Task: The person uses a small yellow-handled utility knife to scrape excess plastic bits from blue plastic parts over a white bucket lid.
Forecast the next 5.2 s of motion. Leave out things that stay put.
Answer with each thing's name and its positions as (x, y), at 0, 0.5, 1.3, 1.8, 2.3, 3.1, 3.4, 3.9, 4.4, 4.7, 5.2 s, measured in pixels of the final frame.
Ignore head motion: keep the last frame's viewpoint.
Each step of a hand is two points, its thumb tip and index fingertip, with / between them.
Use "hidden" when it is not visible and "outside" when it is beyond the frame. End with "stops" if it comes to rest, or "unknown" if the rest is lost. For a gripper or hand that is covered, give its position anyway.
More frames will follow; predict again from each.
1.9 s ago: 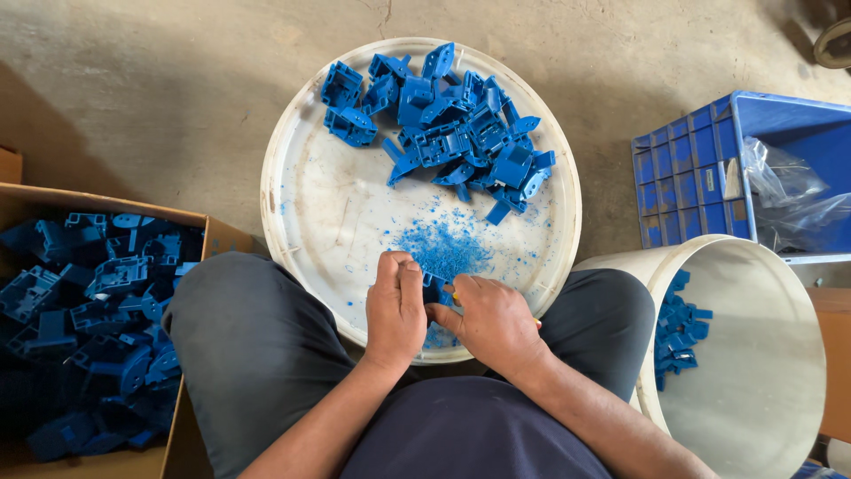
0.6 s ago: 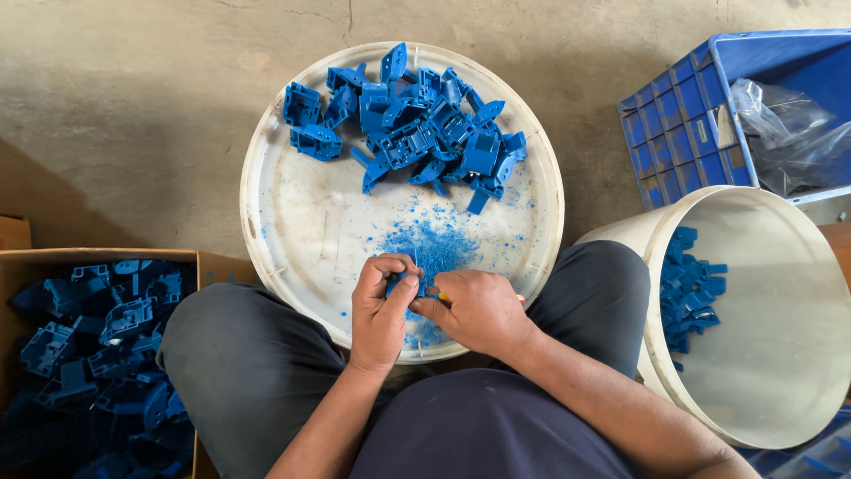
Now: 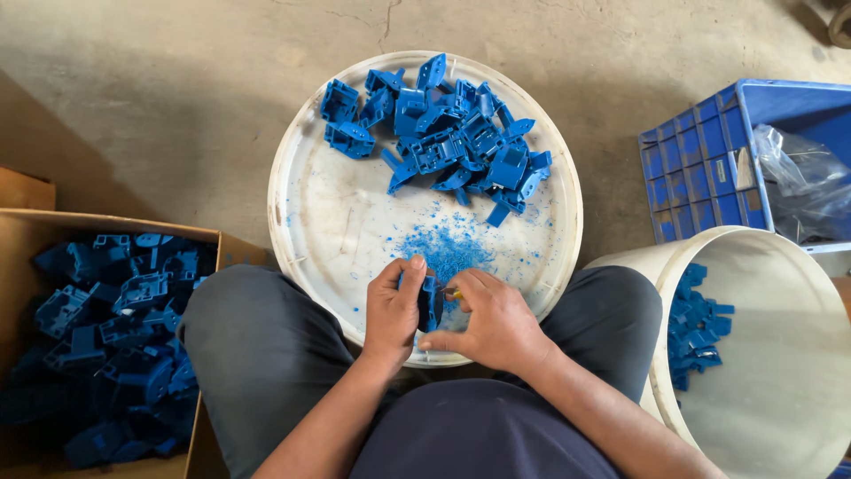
blue plastic part: (429, 301) (429, 307) (430, 305) (428, 302) (427, 301) (425, 297) (423, 297) (414, 284) (421, 286) (420, 283) (418, 294)
yellow-handled utility knife: (456, 295) (451, 296) (451, 302) (450, 302) (449, 301) (447, 309) (446, 313) (458, 311) (454, 299) (450, 302) (446, 278)
left hand: (416, 260)/(429, 281) (422, 265)/(428, 290) (426, 265)/(428, 291) (422, 261)/(424, 290) (422, 258)/(422, 288) (417, 256)/(420, 285) (414, 255)/(418, 282) (387, 257)/(395, 260) (393, 266)/(398, 259) (393, 263)/(398, 257) (393, 252)/(409, 270)
right hand: (424, 344)/(453, 293) (418, 351)/(452, 302) (424, 344)/(450, 307) (420, 340)/(452, 305) (420, 337)/(450, 305) (417, 335)/(449, 311) (417, 335)/(450, 316) (425, 320)/(463, 319) (426, 311)/(452, 304) (427, 308)/(456, 311) (452, 273)/(459, 278)

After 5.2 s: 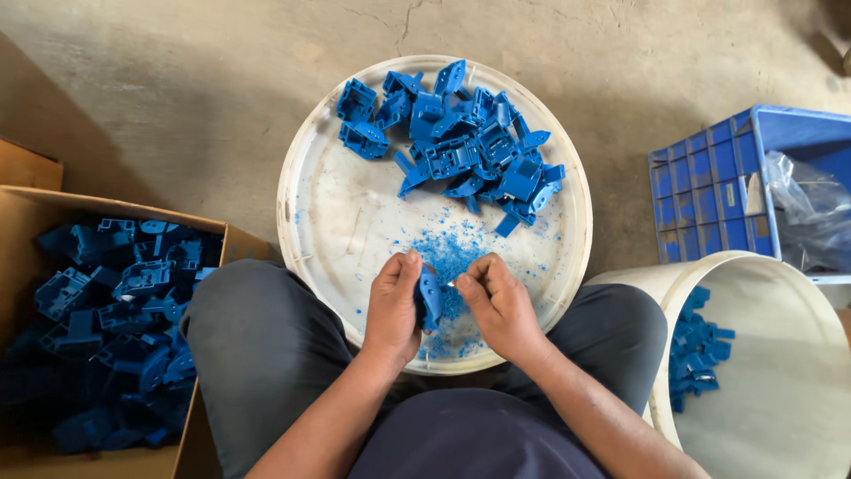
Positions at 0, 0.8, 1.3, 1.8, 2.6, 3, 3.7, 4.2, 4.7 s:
yellow-handled utility knife: (456, 283) (447, 280) (461, 317) (458, 301) (458, 300) (458, 302) (458, 304) (463, 301) (508, 289)
left hand: (406, 253)/(420, 272) (427, 258)/(425, 284) (409, 252)/(414, 277) (419, 255)/(418, 268) (419, 255)/(417, 275) (419, 255)/(418, 277) (421, 257)/(418, 280) (422, 256)/(419, 279) (437, 264)/(430, 281)
right hand: (463, 279)/(469, 284) (447, 276)/(460, 280) (446, 326)/(457, 315) (429, 320)/(454, 299) (430, 321)/(455, 298) (432, 322)/(456, 300) (430, 322)/(455, 302) (431, 331)/(458, 300) (430, 339)/(459, 312)

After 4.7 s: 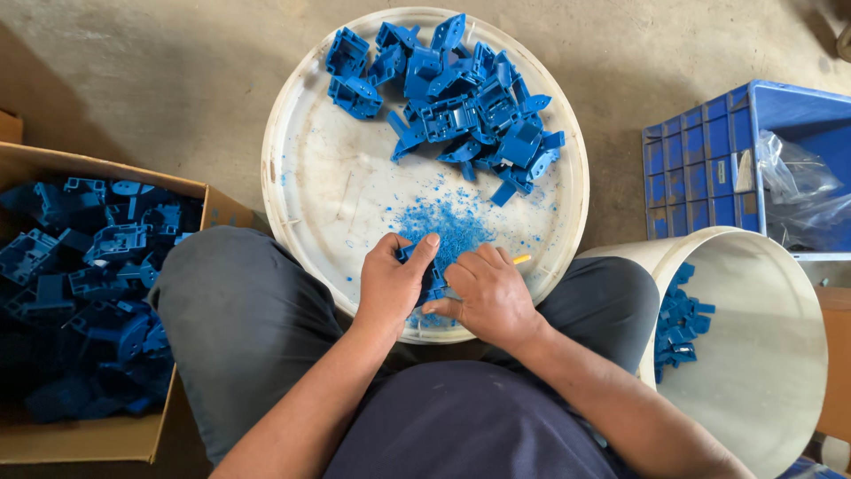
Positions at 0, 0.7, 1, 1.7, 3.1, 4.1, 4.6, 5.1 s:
yellow-handled utility knife: (505, 263) (470, 281) (466, 283) (466, 284) (450, 284) (445, 287) (442, 299) (446, 288)
left hand: (434, 237)/(425, 254) (433, 238)/(423, 255) (431, 238)/(423, 252) (427, 235)/(422, 243) stops
right hand: (425, 313)/(454, 286) (421, 317)/(456, 284) (418, 318)/(452, 286) (439, 290)/(455, 279) (415, 323)/(454, 287) (410, 326)/(452, 292) (412, 318)/(446, 304) (412, 322)/(449, 293)

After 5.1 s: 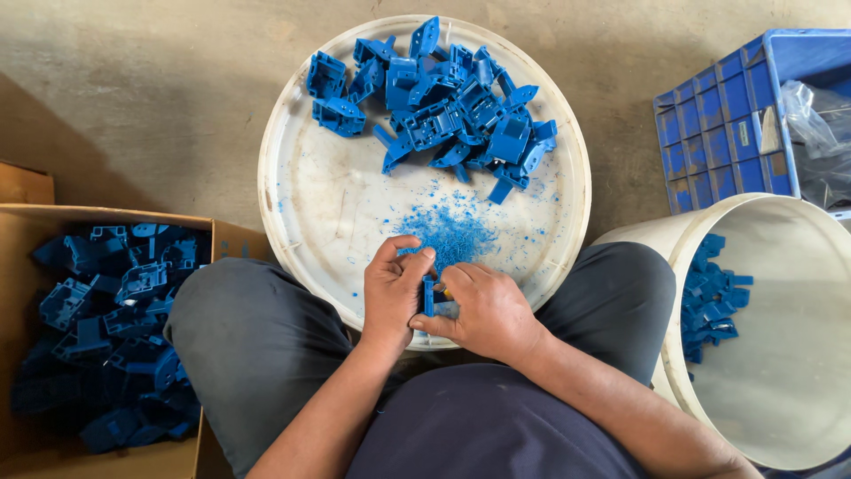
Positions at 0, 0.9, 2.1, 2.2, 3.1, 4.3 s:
yellow-handled utility knife: (445, 291) (445, 294) (445, 307) (447, 308) (446, 311) (471, 267)
left hand: (429, 253)/(422, 244) (429, 254)/(421, 245) (427, 255)/(418, 244) (426, 256)/(417, 245) (428, 255)/(418, 245) (411, 248)/(429, 261)
right hand: (414, 329)/(449, 295) (412, 327)/(449, 298) (412, 329)/(453, 310) (413, 329)/(453, 311) (414, 329)/(454, 314) (436, 304)/(463, 265)

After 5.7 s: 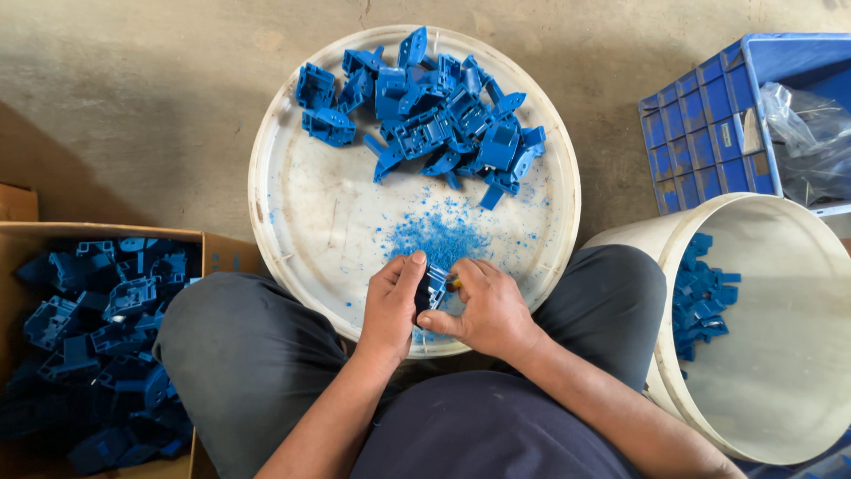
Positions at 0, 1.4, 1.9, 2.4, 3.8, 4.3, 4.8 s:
blue plastic part: (429, 290) (432, 276) (427, 270) (410, 276) (419, 293) (414, 289) (422, 287)
yellow-handled utility knife: (455, 282) (456, 275) (454, 283) (450, 297) (464, 289) (472, 264) (452, 282)
left hand: (415, 254)/(419, 282) (424, 277)/(419, 275) (426, 277)/(421, 275) (418, 256)/(409, 257) (412, 248)/(413, 275) (407, 246)/(414, 266) (419, 249)/(417, 275)
right hand: (418, 326)/(456, 287) (424, 295)/(454, 280) (425, 294)/(458, 294) (434, 303)/(452, 306) (430, 300)/(430, 282) (472, 263)/(460, 252) (420, 329)/(444, 277)

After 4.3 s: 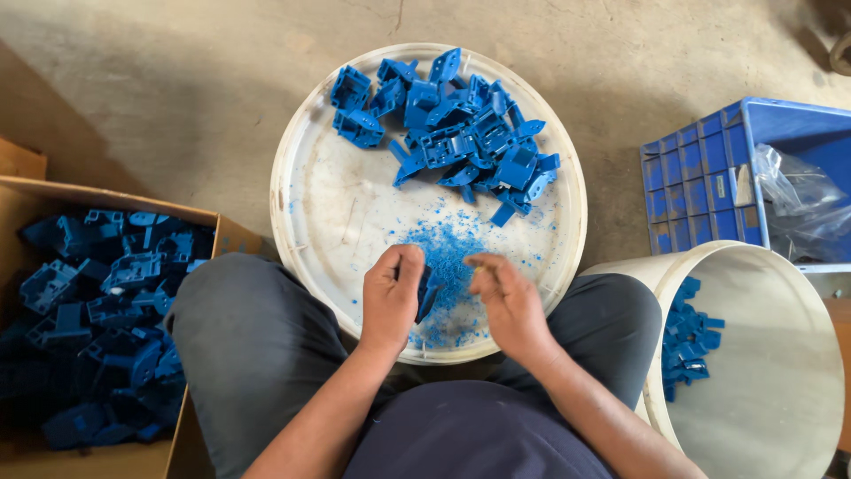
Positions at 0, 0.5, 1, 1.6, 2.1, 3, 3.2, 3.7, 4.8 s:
blue plastic part: (424, 293) (432, 292) (434, 291) (434, 293) (430, 293) (431, 290) (431, 291) (420, 275) (427, 293)
yellow-handled utility knife: (481, 275) (462, 290) (459, 291) (450, 304) (454, 300) (451, 306) (451, 308) (462, 298) (445, 272)
left hand: (423, 250)/(427, 271) (434, 255)/(428, 280) (439, 256)/(428, 282) (437, 253)/(426, 281) (432, 249)/(425, 277) (432, 248)/(424, 277) (431, 248)/(423, 277) (398, 239)/(406, 263) (414, 246)/(416, 269)
right hand: (482, 275)/(471, 263) (428, 332)/(455, 285) (425, 330)/(458, 293) (423, 334)/(454, 308) (422, 329)/(456, 308) (421, 330)/(459, 312) (421, 331)/(460, 315) (427, 308)/(465, 313) (450, 270)/(462, 271)

